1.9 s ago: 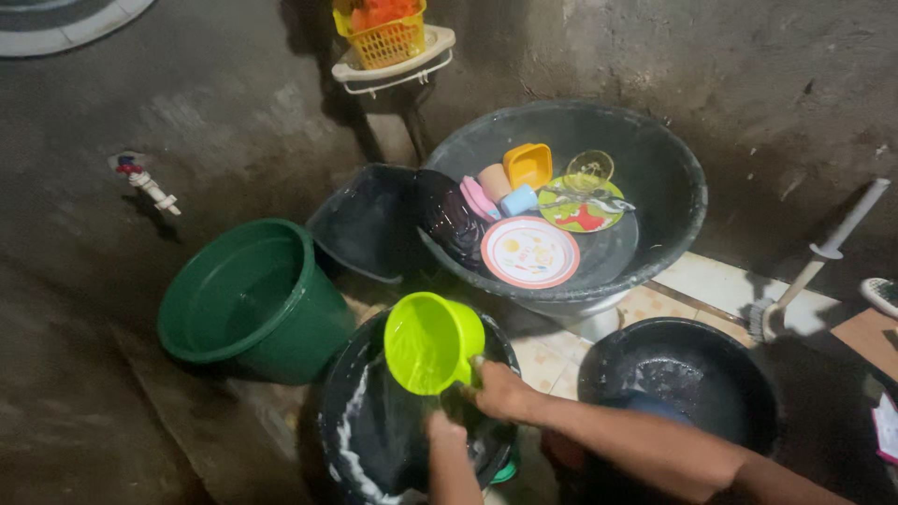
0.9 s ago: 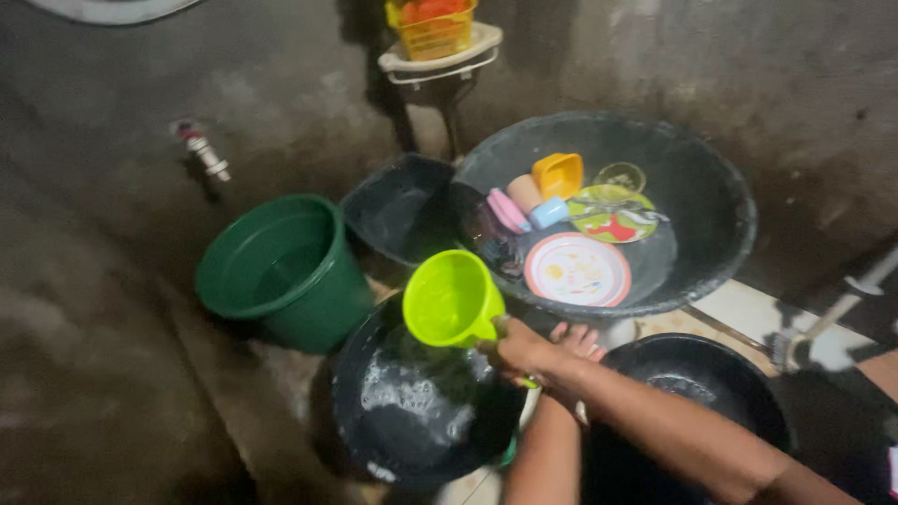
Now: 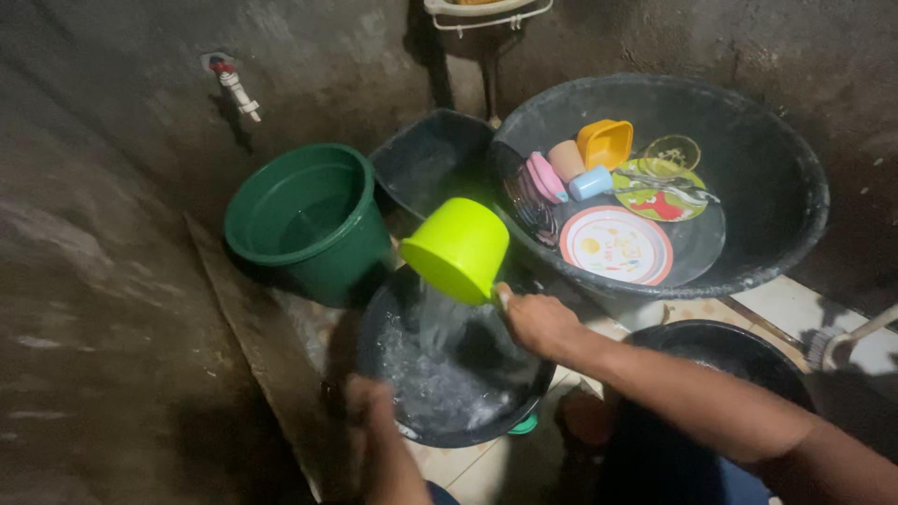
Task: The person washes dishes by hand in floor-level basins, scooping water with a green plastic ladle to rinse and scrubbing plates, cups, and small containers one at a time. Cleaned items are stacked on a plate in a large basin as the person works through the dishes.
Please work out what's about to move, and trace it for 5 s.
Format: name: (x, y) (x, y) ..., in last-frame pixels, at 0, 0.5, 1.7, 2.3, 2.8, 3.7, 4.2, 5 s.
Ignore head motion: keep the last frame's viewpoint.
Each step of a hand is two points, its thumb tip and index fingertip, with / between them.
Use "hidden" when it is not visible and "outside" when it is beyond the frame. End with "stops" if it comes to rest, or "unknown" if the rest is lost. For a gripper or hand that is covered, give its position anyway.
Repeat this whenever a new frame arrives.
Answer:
lime green plastic ladle: (457, 250) (453, 198) (481, 192) (436, 172) (457, 182) (427, 178) (463, 279) (456, 259)
medium round black basin: (456, 353) (468, 340) (456, 333) (477, 334) stops
left hand: (375, 376)/(364, 375) (395, 326)/(386, 317) (375, 360)/(351, 345) (395, 261)/(362, 228) (439, 260)/(418, 250) (453, 320)/(423, 285) (549, 399)/(527, 380) (544, 401)/(532, 387)
right hand: (518, 317)/(509, 295) (511, 265)/(509, 255) (508, 265)/(521, 228) (452, 222)/(459, 207) (454, 222)/(462, 217) (442, 220)/(448, 227) (494, 329)/(493, 317) (530, 314)/(508, 281)

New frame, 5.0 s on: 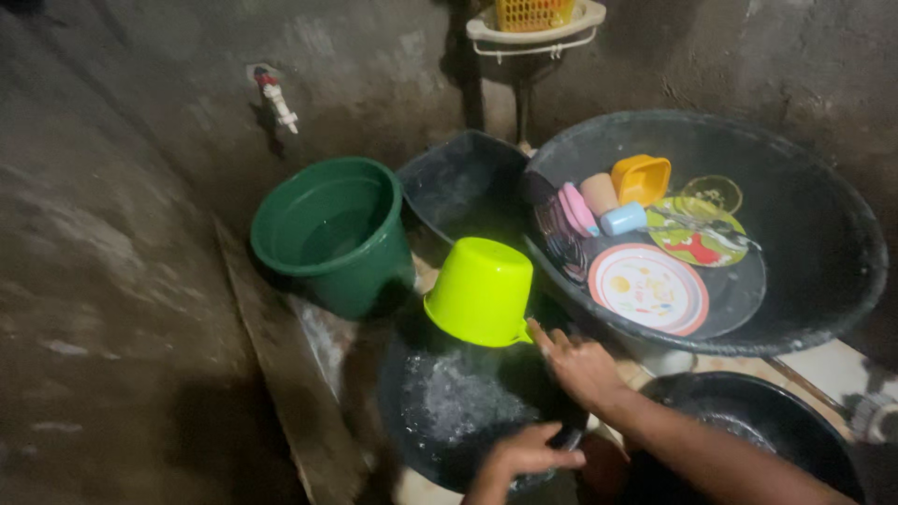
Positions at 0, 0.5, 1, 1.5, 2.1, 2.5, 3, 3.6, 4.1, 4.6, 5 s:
lime green plastic ladle: (481, 292) (478, 197) (481, 225) (456, 180) (491, 289) (493, 282) (472, 172) (481, 223) (470, 207) (492, 270) (456, 286)
left hand: (563, 449)/(550, 432) (434, 251)/(441, 208) (443, 248)/(439, 214) (438, 262)/(420, 234) (468, 383)/(451, 355) (472, 371)/(455, 342) (454, 242)/(446, 205) (415, 256)/(422, 211) (430, 299)/(421, 260) (483, 398)/(463, 367) (482, 403)/(456, 372)
right hand: (555, 356)/(534, 319) (467, 238)/(476, 239) (475, 242)/(478, 243) (461, 208)/(464, 214) (519, 347)/(523, 316) (548, 363)/(528, 327) (470, 239)/(477, 216) (477, 237)/(482, 235) (477, 228)/(475, 229) (518, 332)/(525, 307) (561, 357)/(520, 326)

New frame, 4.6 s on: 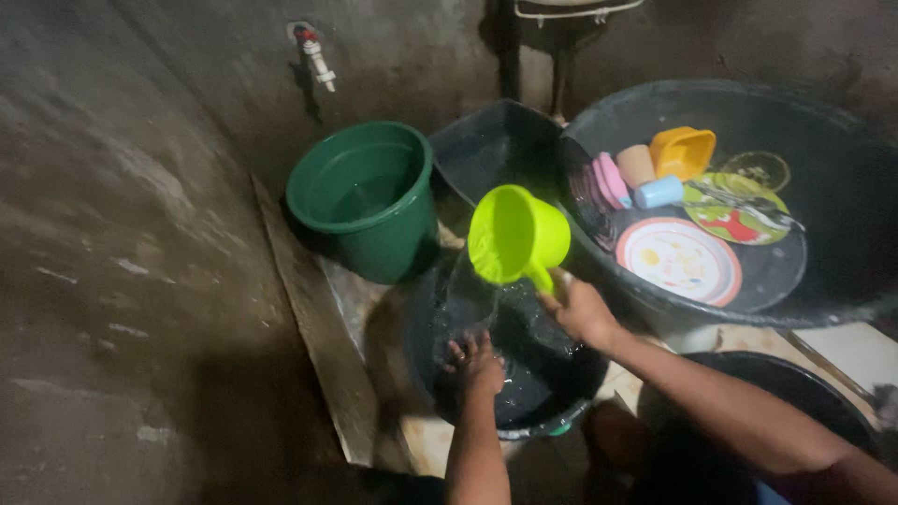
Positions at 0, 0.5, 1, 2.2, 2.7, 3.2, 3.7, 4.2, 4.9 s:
lime green plastic ladle: (516, 236) (480, 249) (400, 179) (441, 260) (428, 264) (415, 271) (349, 179) (499, 150) (547, 134)
left hand: (502, 359)/(483, 329) (500, 363)/(476, 333) (506, 351)/(492, 330) (463, 263)/(473, 261) (417, 285)/(420, 282) (420, 293)/(423, 285) (368, 193)/(367, 185) (492, 171)/(484, 145) (576, 291)/(604, 291)
right hand: (541, 295)/(548, 272) (581, 320)/(542, 288) (421, 225)/(430, 219) (510, 278)/(495, 289) (425, 240)/(426, 236) (408, 264)/(414, 261) (409, 190)/(410, 167) (525, 257)/(524, 248) (654, 278)/(651, 309)

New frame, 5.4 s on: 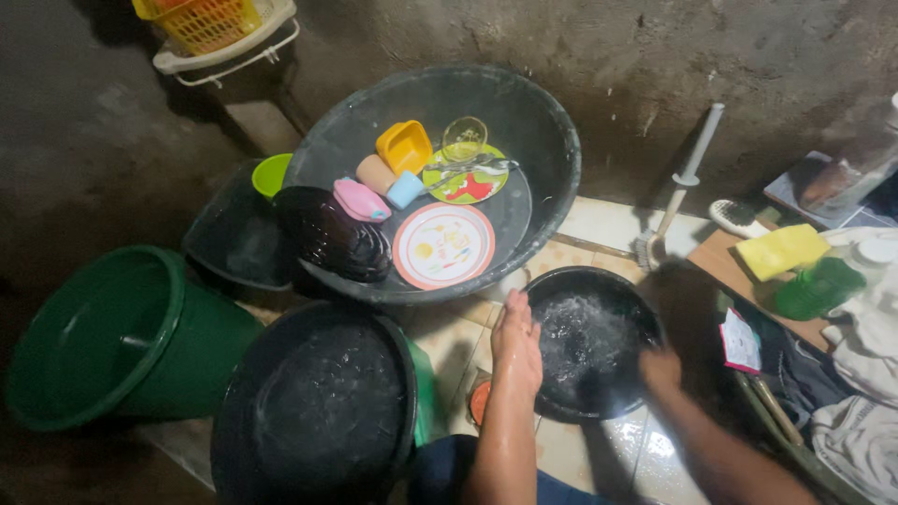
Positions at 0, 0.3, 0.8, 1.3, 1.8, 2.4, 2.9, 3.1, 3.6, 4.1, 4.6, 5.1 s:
medium round black basin: (316, 410) (316, 410) (316, 410) (326, 407) (327, 409) (336, 411) (341, 409) (339, 403) stops
small round black basin: (586, 344) (589, 336) (615, 297) (577, 344) (562, 340) stops
white plate with pink rim: (443, 245) (443, 245) (443, 245) (443, 245) (443, 245) (443, 245) (443, 245) (443, 245) (464, 241) (452, 183) (355, 390) (361, 376)
left hand: (514, 301)/(515, 291) (523, 324)/(520, 310) (465, 338)/(459, 327) (433, 376)/(398, 358) (432, 384)/(421, 377) (423, 386)/(423, 384) (439, 397)/(429, 391) (427, 370)/(407, 364) (428, 282)/(418, 267) (342, 332)/(332, 315) (303, 434)/(319, 421) (322, 420)/(339, 408)
right hand: (637, 329)/(638, 331) (642, 367)/(644, 373) (600, 350)/(606, 334) (633, 340)/(637, 349) (489, 383)/(485, 380) (426, 395)/(429, 400) (444, 410)/(444, 413) (472, 359)/(467, 366) (487, 221)/(491, 217) (485, 161)/(490, 152) (371, 342)/(378, 337) (329, 418)/(325, 395)

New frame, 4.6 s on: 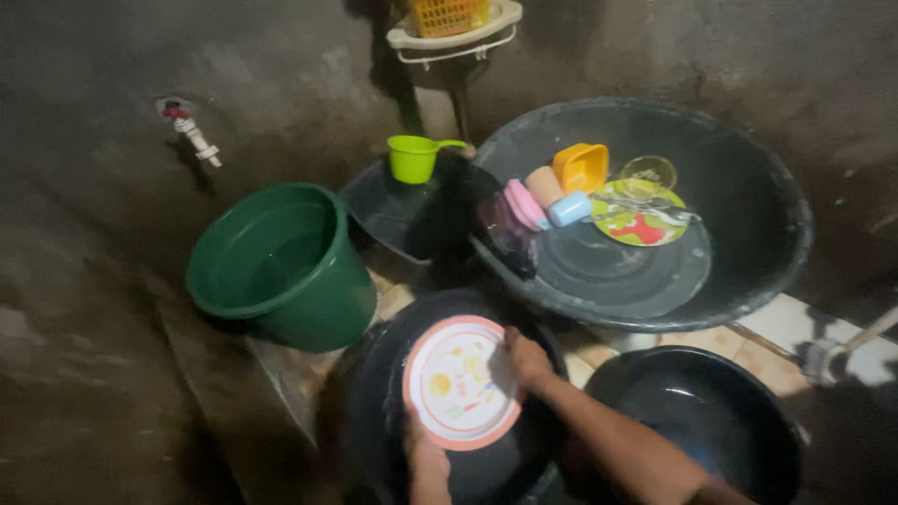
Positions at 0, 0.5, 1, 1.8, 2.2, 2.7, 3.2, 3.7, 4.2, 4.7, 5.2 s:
white plate with pink rim: (464, 382) (477, 372) (463, 389) (551, 305) (695, 457) (683, 421) stops
green plate with red pattern: (640, 213) (640, 213) (640, 213) (640, 213) (640, 213) (640, 213) (648, 215) (633, 266) (637, 276) (629, 275) (593, 219)
small clear glass bowl: (648, 178) (648, 178) (648, 178) (648, 178) (648, 178) (648, 178) (648, 178) (651, 232) (649, 250) (633, 246) (592, 180)
bunch of metal cutlery: (650, 208) (650, 208) (650, 208) (650, 208) (650, 208) (650, 208) (650, 208) (643, 263) (659, 285) (631, 278) (602, 229)
left hand: (409, 402)/(421, 396) (426, 397)/(441, 392) (422, 403)/(444, 398) (476, 320)/(469, 305) (584, 339)/(590, 334) (597, 315)/(596, 292) (527, 315)/(527, 293) (548, 309)/(549, 285) (613, 276)/(623, 247) (600, 285)/(607, 257) (498, 297)/(485, 266)
right hand: (503, 344)/(508, 341) (447, 400)/(445, 376) (475, 400)/(463, 378) (626, 346)/(606, 312) outside/(700, 471) (722, 397)/(706, 397) (626, 254)/(629, 250) (609, 302)/(606, 296) (689, 281)/(693, 281) (684, 278)/(684, 280) (664, 212)/(657, 216)

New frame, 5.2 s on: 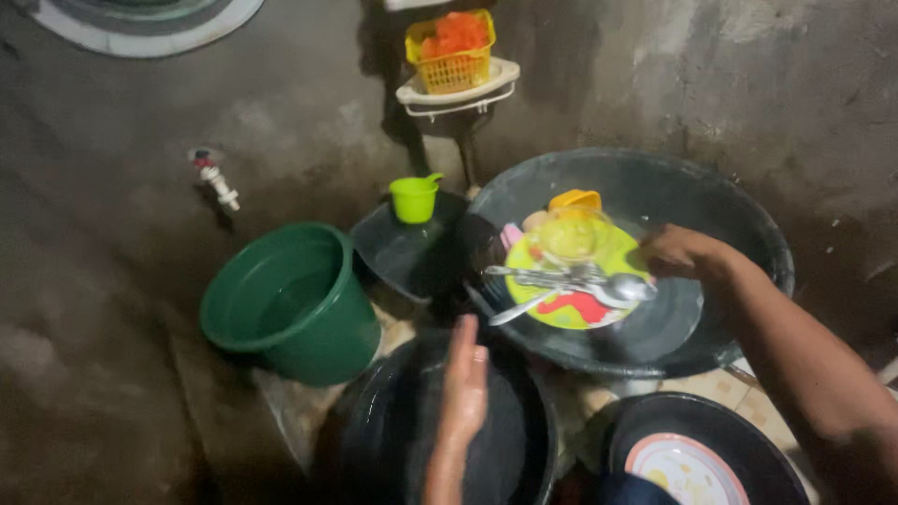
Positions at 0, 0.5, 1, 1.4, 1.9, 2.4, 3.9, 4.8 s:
green plate with red pattern: (575, 274) (442, 427) (468, 422) (436, 401) (457, 436) (469, 452) (422, 380) outside
small clear glass bowl: (571, 238) (440, 386) (446, 437) (501, 483) hidden hidden hidden hidden
bunch of metal cutlery: (578, 283) (433, 450) (444, 503) stops
left hand: (478, 349)/(468, 319) (360, 447)/(373, 430) (422, 455)/(400, 428) (404, 446)/(418, 439) (415, 461)/(424, 450) (417, 463)/(426, 465) (414, 379)/(414, 379) (554, 448)/(588, 422)
right hand: (635, 266)/(630, 270) (502, 405)/(497, 403) (493, 391)/(491, 373) (484, 368)/(487, 352) (446, 432)/(447, 389) (421, 483)/(393, 445) (413, 365)/(395, 340) outside

